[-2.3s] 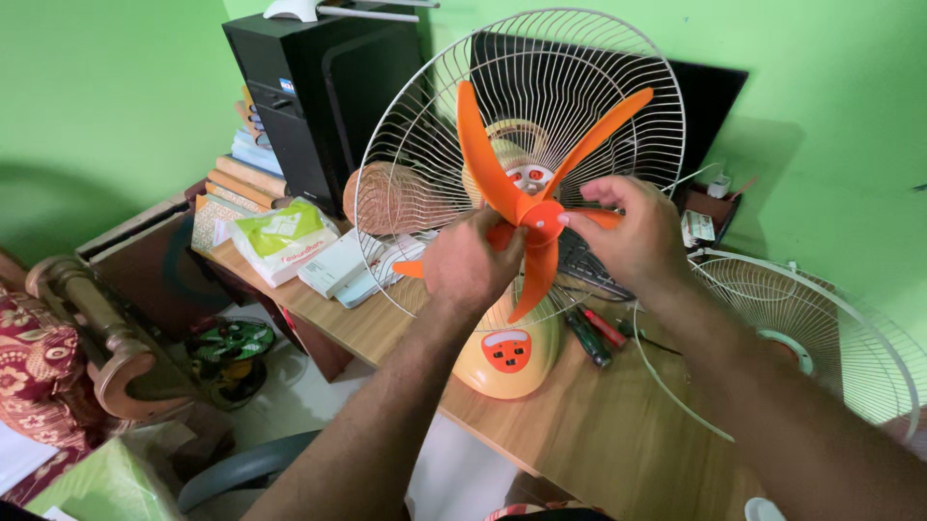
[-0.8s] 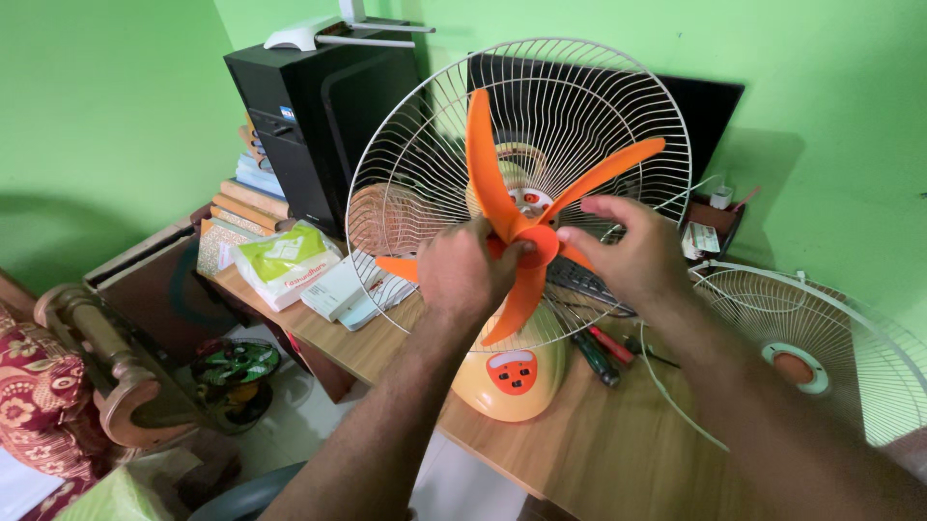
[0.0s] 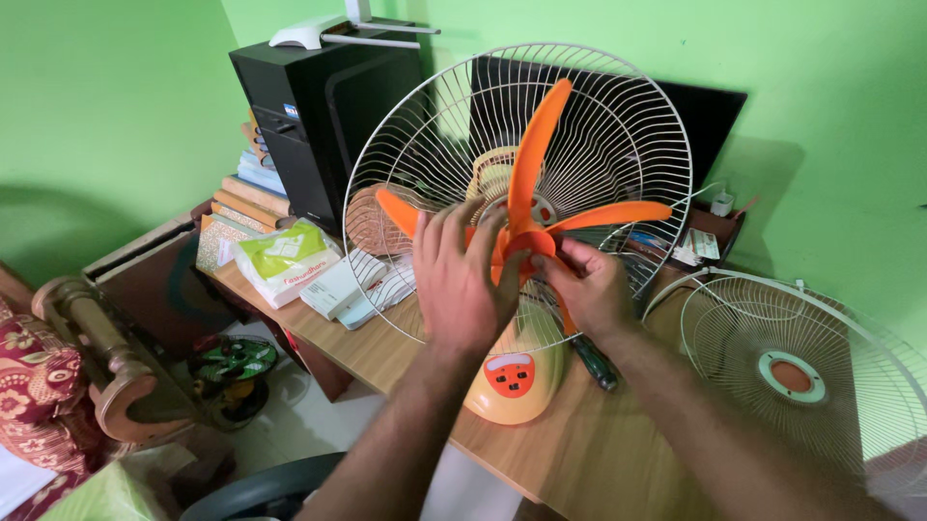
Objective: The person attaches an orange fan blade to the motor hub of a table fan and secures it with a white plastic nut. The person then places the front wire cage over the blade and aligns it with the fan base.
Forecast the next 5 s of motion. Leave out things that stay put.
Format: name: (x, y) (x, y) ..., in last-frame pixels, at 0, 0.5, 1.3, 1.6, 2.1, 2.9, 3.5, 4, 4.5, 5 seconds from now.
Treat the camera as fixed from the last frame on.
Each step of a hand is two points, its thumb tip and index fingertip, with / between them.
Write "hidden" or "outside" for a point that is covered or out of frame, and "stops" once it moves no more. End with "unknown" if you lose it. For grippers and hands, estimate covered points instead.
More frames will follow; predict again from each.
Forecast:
left hand: (523, 253)/(498, 223) (520, 256)/(491, 247) (529, 256)/(502, 239) (525, 256)/(500, 231) (519, 255)/(480, 239) (524, 258)/(499, 235) (514, 263)/(468, 254) (521, 247)/(488, 244) (530, 248)/(500, 238) (524, 248)/(499, 233)
right hand: (540, 261)/(532, 243) (534, 264)/(532, 249) (545, 250)/(545, 228) (545, 252)/(539, 240) (537, 252)/(532, 245) (534, 257)/(534, 234) (530, 257)/(525, 252) (521, 262)/(518, 264) (542, 240)/(572, 206) (538, 253)/(533, 244)

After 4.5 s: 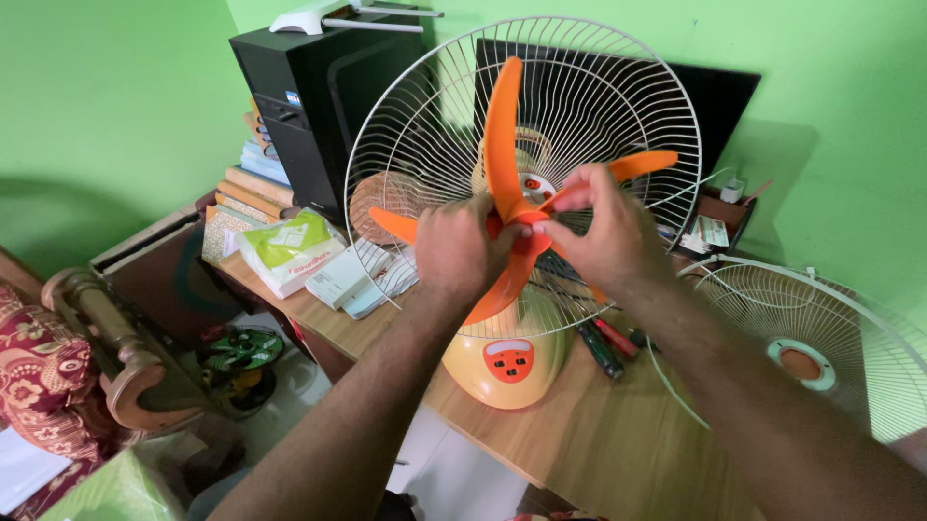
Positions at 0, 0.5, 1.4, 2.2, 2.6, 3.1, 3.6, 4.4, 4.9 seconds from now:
left hand: (529, 231)/(499, 221) (523, 232)/(498, 216) (524, 235)/(494, 223) (532, 239)/(507, 212) (515, 250)/(474, 229) (515, 230)/(493, 215) (523, 234)/(501, 214) (519, 237)/(485, 224) (525, 243)/(500, 221)
right hand: (541, 223)/(571, 188) (538, 237)/(533, 228) (528, 242)/(531, 244) (539, 240)/(533, 234) (537, 239)/(526, 239) (533, 239)/(532, 252) (541, 239)/(541, 222) (527, 242)/(522, 237) (551, 234)/(578, 208)

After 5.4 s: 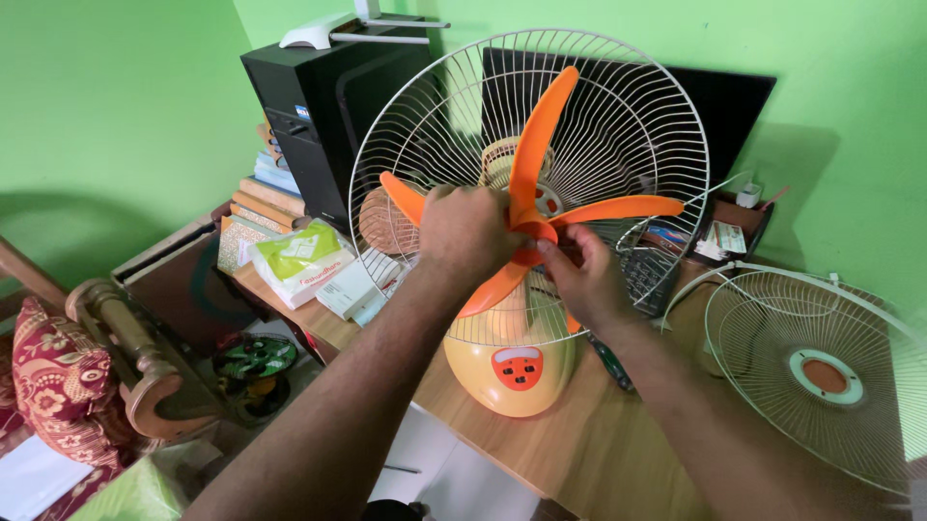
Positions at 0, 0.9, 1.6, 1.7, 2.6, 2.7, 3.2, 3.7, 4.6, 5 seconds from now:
left hand: (531, 243)/(507, 224) (522, 230)/(501, 223) (532, 234)/(508, 210) (528, 229)/(510, 200) (525, 234)/(506, 217) (525, 235)/(508, 216) (527, 232)/(515, 201) (527, 242)/(514, 232) (513, 237)/(468, 222) (528, 244)/(501, 231)
right hand: (543, 245)/(544, 237) (542, 242)/(541, 237) (546, 239)/(543, 229) (547, 237)/(543, 225) (564, 245)/(578, 252) (561, 240)/(581, 232) (551, 243)/(568, 237) (555, 241)/(572, 246) (543, 240)/(567, 255) (562, 242)/(583, 241)

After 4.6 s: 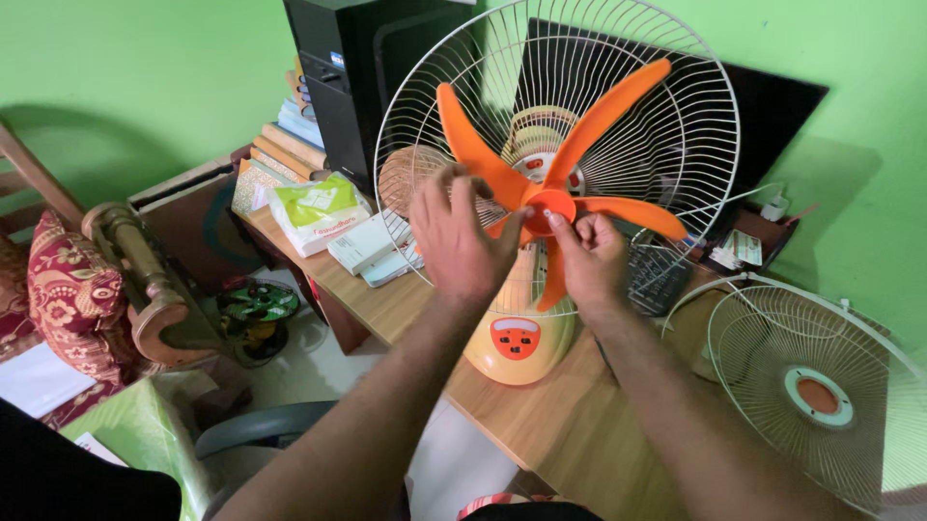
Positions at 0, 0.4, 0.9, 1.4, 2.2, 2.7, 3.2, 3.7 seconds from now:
orange fan blade: (549, 211) (552, 216) (551, 216) (550, 219) (563, 212) (573, 209) (572, 204) (560, 210)
left hand: (529, 211)/(487, 188) (542, 221)/(516, 206) (540, 218)/(475, 152) (392, 110)/(385, 111) (421, 147)/(446, 166) (409, 145)/(443, 153) (550, 226)/(507, 217) (553, 218)/(524, 213)
right hand: (556, 221)/(577, 240) (575, 224)/(596, 227) (562, 222)/(567, 190) (558, 225)/(566, 202) (566, 220)/(570, 203) (572, 213)/(556, 201) (576, 216)/(562, 207) (761, 171)/(769, 178)

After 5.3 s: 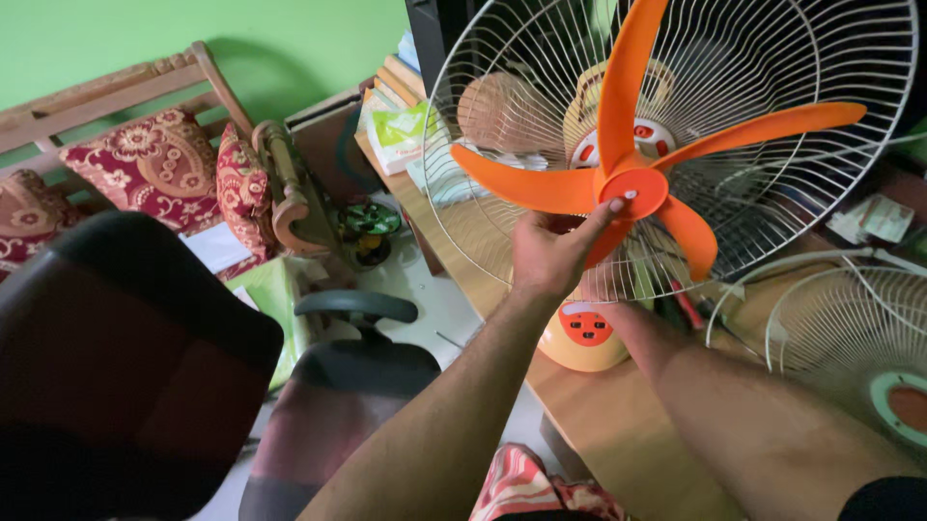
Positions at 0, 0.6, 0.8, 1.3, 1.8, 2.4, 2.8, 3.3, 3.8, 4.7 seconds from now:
orange fan blade: (632, 192) (637, 203) (641, 206) (644, 220) (630, 205) (596, 200) (621, 195) (635, 192) (639, 190) (667, 196)
yellow table fan with rear wire cage: (616, 152) (624, 163) (635, 165) stops
left hand: (614, 207)/(599, 202) (616, 220)/(600, 214) (621, 223)/(611, 213) (622, 230)/(615, 218) (613, 218)/(585, 199) (577, 258)/(547, 279) (605, 214)/(607, 210) (621, 205)/(608, 202) (616, 196)/(563, 179) (646, 217)/(628, 204)
right hand: (623, 204)/(594, 192) (565, 264)/(595, 224) (635, 326)/(680, 291) (667, 224)/(683, 203) (652, 208)/(652, 194) (616, 205)/(617, 189) (640, 211)/(627, 203) (651, 206)/(654, 189) (653, 193)/(667, 182) (679, 210)/(658, 202)

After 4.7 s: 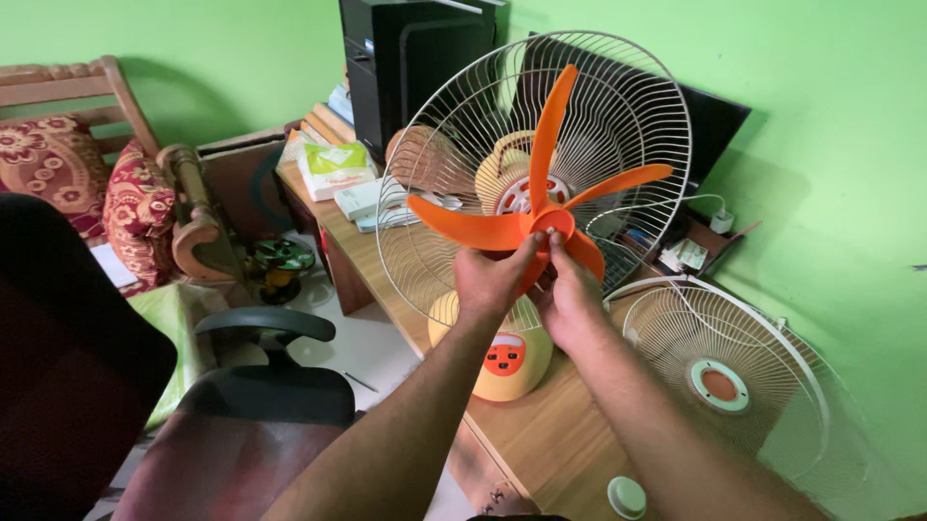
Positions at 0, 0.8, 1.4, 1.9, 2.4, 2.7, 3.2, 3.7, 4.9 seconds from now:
left hand: (536, 239)/(523, 232) (533, 241)/(517, 229) (532, 233)/(505, 212) (514, 242)/(486, 243) (524, 236)/(502, 226) (525, 238)/(507, 226) (515, 247)/(490, 228) (517, 231)/(497, 225) (427, 155)/(415, 132)
right hand: (560, 239)/(545, 233) (555, 229)/(570, 212) (551, 230)/(547, 220) (546, 234)/(540, 236) (544, 237)/(559, 233) (549, 222)/(562, 197) (549, 231)/(549, 221) (541, 229)/(538, 223) (526, 250)/(539, 197)

